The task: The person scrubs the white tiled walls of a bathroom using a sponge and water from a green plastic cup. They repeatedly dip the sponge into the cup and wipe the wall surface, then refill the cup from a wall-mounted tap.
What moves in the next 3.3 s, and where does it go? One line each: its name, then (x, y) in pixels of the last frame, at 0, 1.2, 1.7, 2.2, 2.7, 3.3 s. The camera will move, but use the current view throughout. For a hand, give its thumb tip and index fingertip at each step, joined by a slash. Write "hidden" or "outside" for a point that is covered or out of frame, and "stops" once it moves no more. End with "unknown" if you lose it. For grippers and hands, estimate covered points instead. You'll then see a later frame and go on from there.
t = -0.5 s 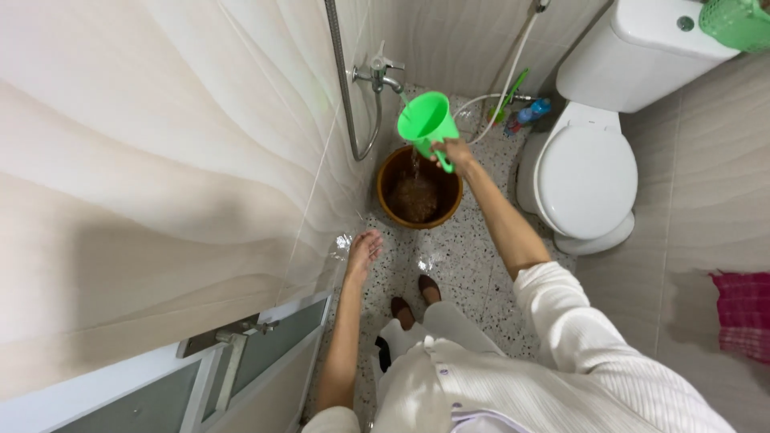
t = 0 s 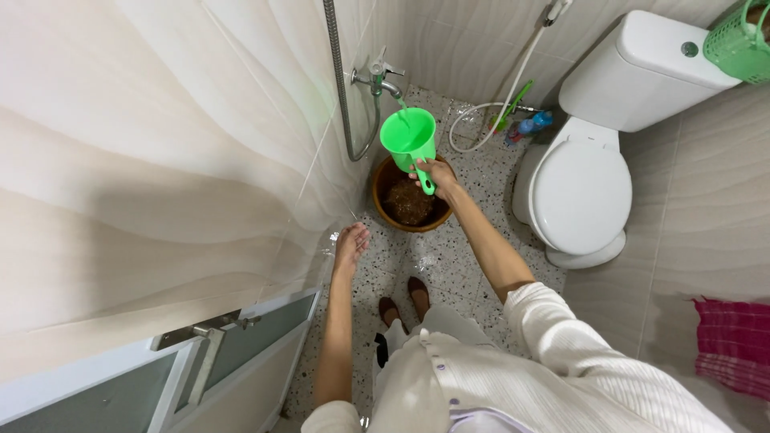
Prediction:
green plastic cup with handle: (409, 140) (405, 141) (445, 118) (356, 72) (455, 155) (425, 215)
left hand: (359, 226)/(361, 224) (376, 215)/(375, 212) (371, 226)/(370, 223) (379, 246)/(373, 242) (386, 268)/(382, 265) (403, 268)/(400, 267)
right hand: (418, 159)/(413, 159) (414, 151)/(409, 156) (417, 140)/(419, 134) (361, 90)/(359, 50) (452, 196)/(456, 180) (434, 220)/(432, 226)

